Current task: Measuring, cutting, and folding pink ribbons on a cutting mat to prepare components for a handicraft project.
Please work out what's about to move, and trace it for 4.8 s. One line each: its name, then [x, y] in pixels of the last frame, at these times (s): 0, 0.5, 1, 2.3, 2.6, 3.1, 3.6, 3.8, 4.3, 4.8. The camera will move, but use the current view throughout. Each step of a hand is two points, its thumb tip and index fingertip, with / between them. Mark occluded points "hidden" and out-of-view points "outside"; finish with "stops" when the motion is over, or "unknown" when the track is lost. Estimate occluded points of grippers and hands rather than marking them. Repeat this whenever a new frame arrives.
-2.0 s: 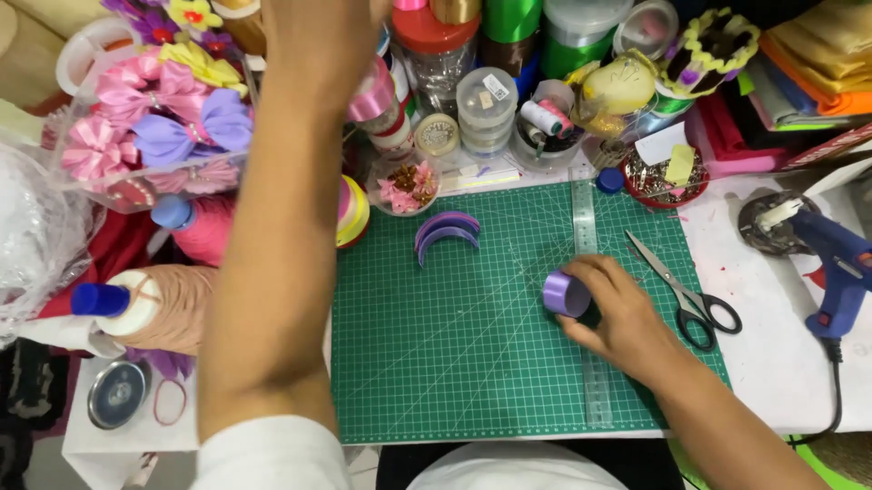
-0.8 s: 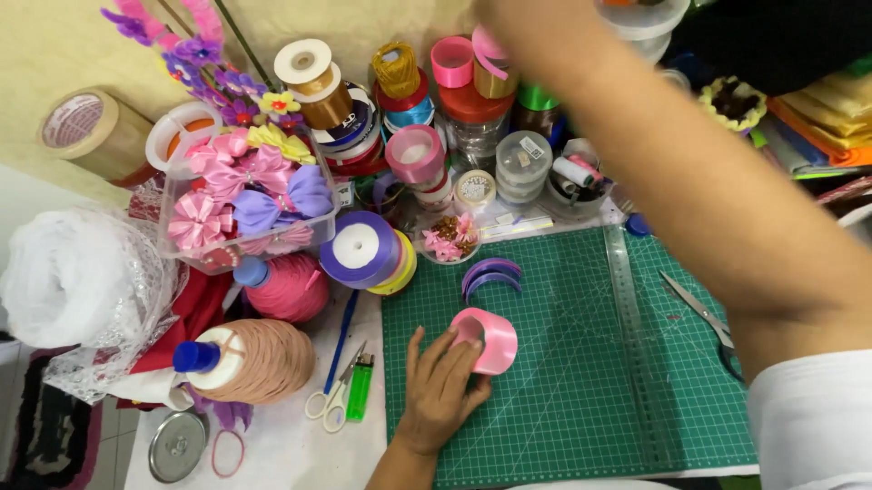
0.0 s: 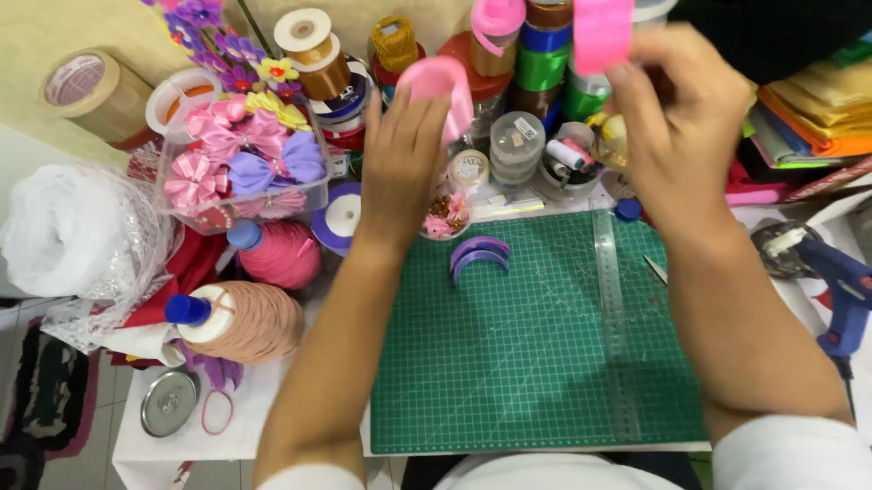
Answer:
light pink ribbon roll: [437, 95] [448, 44] [466, 55] hidden hidden hidden hidden hidden hidden hidden
hot pink ribbon roll: [602, 33] [639, 204] [592, 225] [539, 280] [541, 278] [531, 270] [549, 302] [551, 303] [543, 313] [534, 315]
left hand: [445, 133]/[441, 101] [437, 53]/[450, 41] [459, 74]/[468, 27] [563, 293]/[516, 239] [563, 298]/[508, 228] [540, 290]/[507, 219] [547, 319]/[552, 247] [548, 320]/[552, 245] [554, 310]/[558, 255] [557, 295]/[556, 305]
right hand: [600, 56]/[595, 63] [660, 232]/[654, 219] [610, 250]/[605, 244] [568, 274]/[566, 269] [578, 267]/[573, 268] [587, 258]/[579, 261] [586, 258]/[583, 243] [577, 263]/[581, 244] [585, 260]/[576, 242] [653, 295]/[648, 284]

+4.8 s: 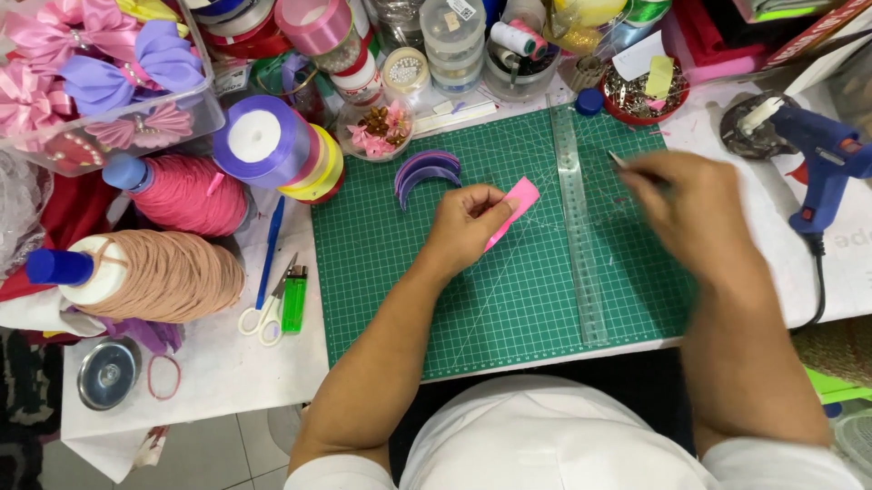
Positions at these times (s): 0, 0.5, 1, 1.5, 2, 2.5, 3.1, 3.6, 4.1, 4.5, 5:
hot pink ribbon roll: [495, 231] [493, 232] [496, 239] [502, 240] [503, 242] [503, 243] [498, 233] [510, 221] [505, 241] stops
black-handled scissors: [619, 162] [673, 227] [591, 297] [578, 297] [576, 296] [576, 297] [667, 226] [670, 214] stops
small pink ribbon offcut: hidden hidden hidden hidden hidden hidden [543, 218] [543, 218] [632, 169] [687, 156] [687, 156]
left hand: [515, 204]/[515, 215] [514, 210]/[518, 214] [520, 217]/[525, 221] [520, 226]/[531, 225] [521, 226]/[531, 228] [522, 226]/[532, 231] [522, 208]/[526, 219] [527, 208]/[533, 204] [495, 178]/[503, 175] [481, 186]/[480, 172] [425, 156]/[423, 152]
right hand: [619, 190]/[613, 178] [704, 264]/[704, 245] [597, 343]/[587, 320] [578, 334]/[580, 328] [576, 327]/[581, 329] [574, 327]/[583, 333] [671, 262]/[684, 244] [559, 229]/[557, 202] [630, 181]/[637, 176] [517, 229]/[522, 197] [528, 139]/[531, 137]

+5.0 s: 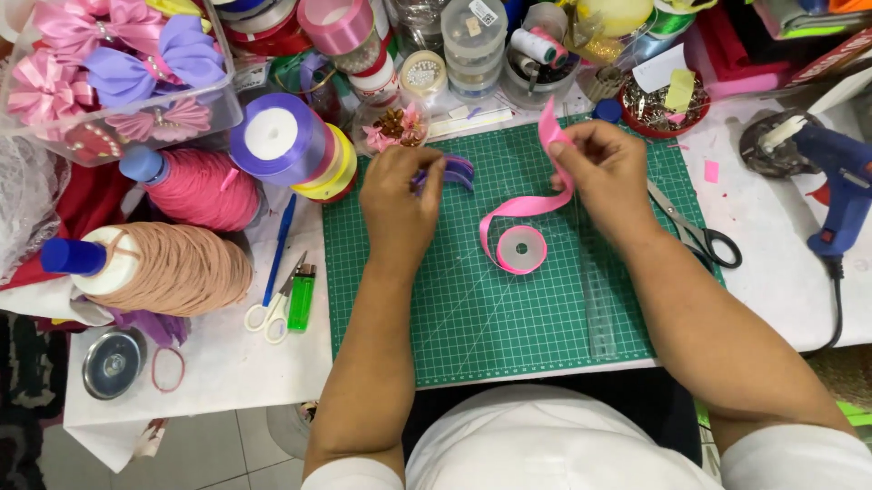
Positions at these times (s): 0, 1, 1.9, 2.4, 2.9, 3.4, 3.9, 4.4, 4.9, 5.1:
lavender ribbon strip: hidden hidden hidden hidden hidden [445, 178] [501, 219] [524, 204] [514, 176] [508, 179]
left hand: [442, 160]/[439, 156] [447, 179]/[436, 168] [447, 174]/[434, 175] [448, 179]/[439, 172] [446, 172]/[436, 173] [457, 176]/[450, 177] [499, 183]/[492, 173] [494, 180]/[502, 171] [516, 189]/[508, 167] [505, 184]/[500, 172]
right hand: [546, 147]/[549, 144] [553, 143]/[557, 138] [550, 145]/[555, 141] [549, 147]/[553, 143] [548, 149]/[553, 144] [547, 151]/[551, 146] [521, 192]/[511, 183] [503, 200]/[509, 171] [516, 195]/[514, 181] [513, 195]/[511, 181]

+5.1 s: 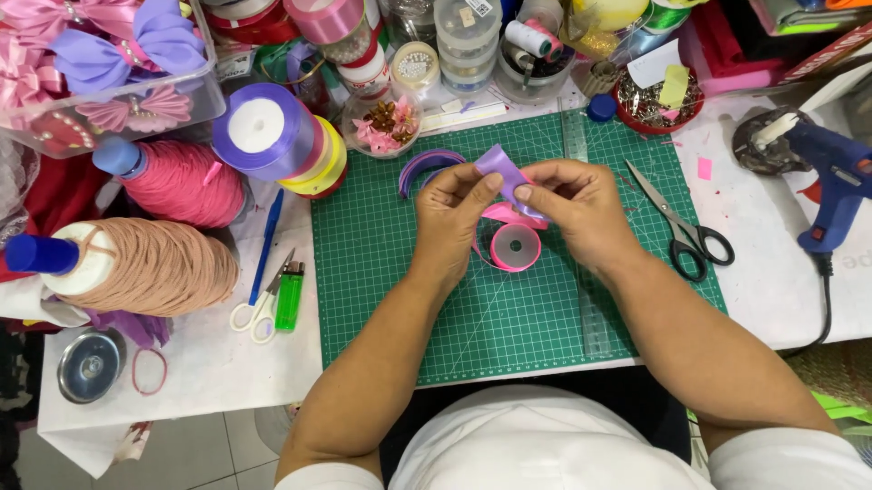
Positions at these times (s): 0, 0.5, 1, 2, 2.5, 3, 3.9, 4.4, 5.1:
lavender ribbon strip: [505, 176] [493, 181] [491, 178] [483, 173] [479, 171] [478, 171] [480, 172] [514, 243] [496, 214]
left hand: [501, 180]/[497, 168] [486, 164]/[479, 160] [480, 163]/[469, 150] [468, 158]/[459, 146] [462, 156]/[453, 143] [457, 154]/[446, 144] [457, 158]/[450, 147] [507, 234]/[501, 233] [499, 212]/[499, 218]
right hand: [510, 192]/[508, 177] [499, 207]/[502, 197] [508, 196]/[504, 197] unknown

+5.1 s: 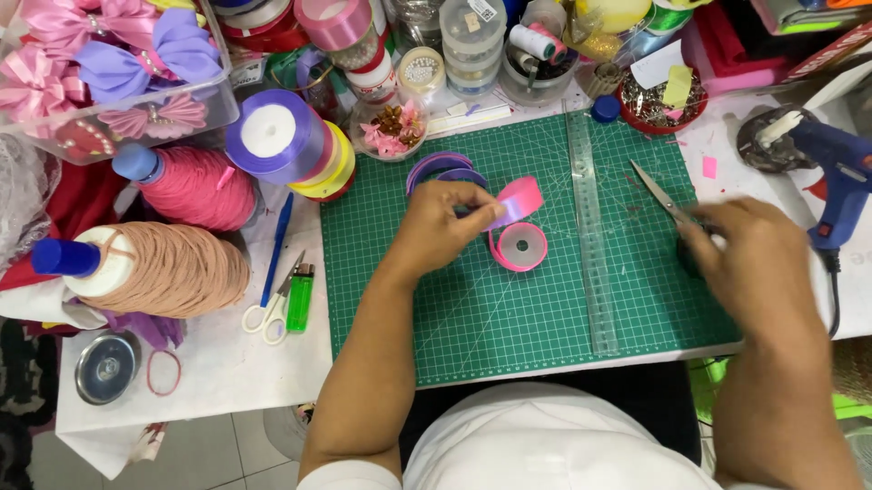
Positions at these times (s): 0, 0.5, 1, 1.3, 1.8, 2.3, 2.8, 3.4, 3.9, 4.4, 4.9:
black-handled scissors: [680, 218] [681, 238] [680, 273] [591, 305] [573, 281] [570, 281] [569, 284] [691, 230] [686, 216] [696, 226] [696, 226]
lavender ribbon strip: [501, 214] [495, 210] [502, 209] [502, 207] [516, 210] [516, 213] [517, 212] [464, 213] [458, 252] [455, 258] [448, 217]
cut pink ribbon strip: hidden hidden hidden hidden hidden hidden hidden [452, 211] [447, 240] [442, 266] [461, 218]
left hand: [504, 212]/[504, 219] [497, 203]/[493, 213] [497, 203]/[490, 213] [496, 202]/[491, 212] [515, 207]/[512, 212] [516, 210]/[513, 211] [516, 210]/[513, 211] [472, 211]/[460, 222] [479, 246]/[463, 241] [452, 236]/[456, 228] [421, 161]/[425, 165]
right hand: [669, 232]/[674, 217] [706, 273]/[720, 256] [689, 309]/[683, 296] [607, 356]/[597, 338] [576, 324]/[571, 311] [570, 321]/[572, 313] [567, 318]/[573, 315] [701, 273]/[712, 259] [663, 240]/[671, 222] [492, 227]/[480, 227] [481, 218]/[481, 219]

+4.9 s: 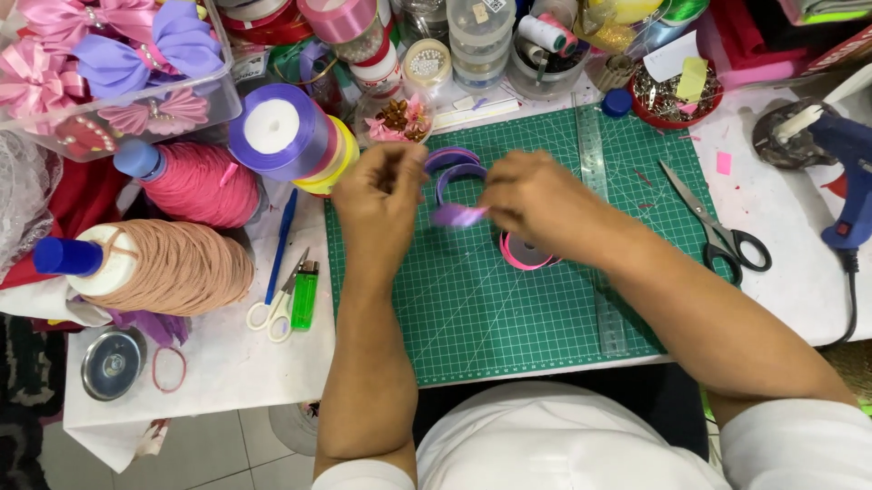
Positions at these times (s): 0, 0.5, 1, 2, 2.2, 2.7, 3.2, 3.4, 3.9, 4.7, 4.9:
cut pink ribbon strip: [469, 216] [449, 175] [473, 169] [449, 179] [448, 177] [449, 161] [520, 136] [548, 127] stops
left hand: [429, 159]/[433, 162] [459, 168]/[419, 117] [477, 195]/[438, 108] [428, 197]/[427, 136] [430, 194]/[429, 132] [426, 191]/[423, 156] [434, 190]/[420, 161] [434, 194]/[419, 163] [441, 207]/[407, 185] [440, 191]/[427, 164] [438, 188]/[428, 163]
right hand: [490, 216]/[490, 217] [480, 171]/[486, 173] [499, 166]/[492, 158] [473, 169]/[468, 165] [476, 166]/[469, 163] [483, 154]/[481, 152] [512, 152]/[512, 130] [465, 178]/[461, 140] [464, 162]/[456, 154] [481, 175]/[470, 149] [480, 172]/[470, 147]

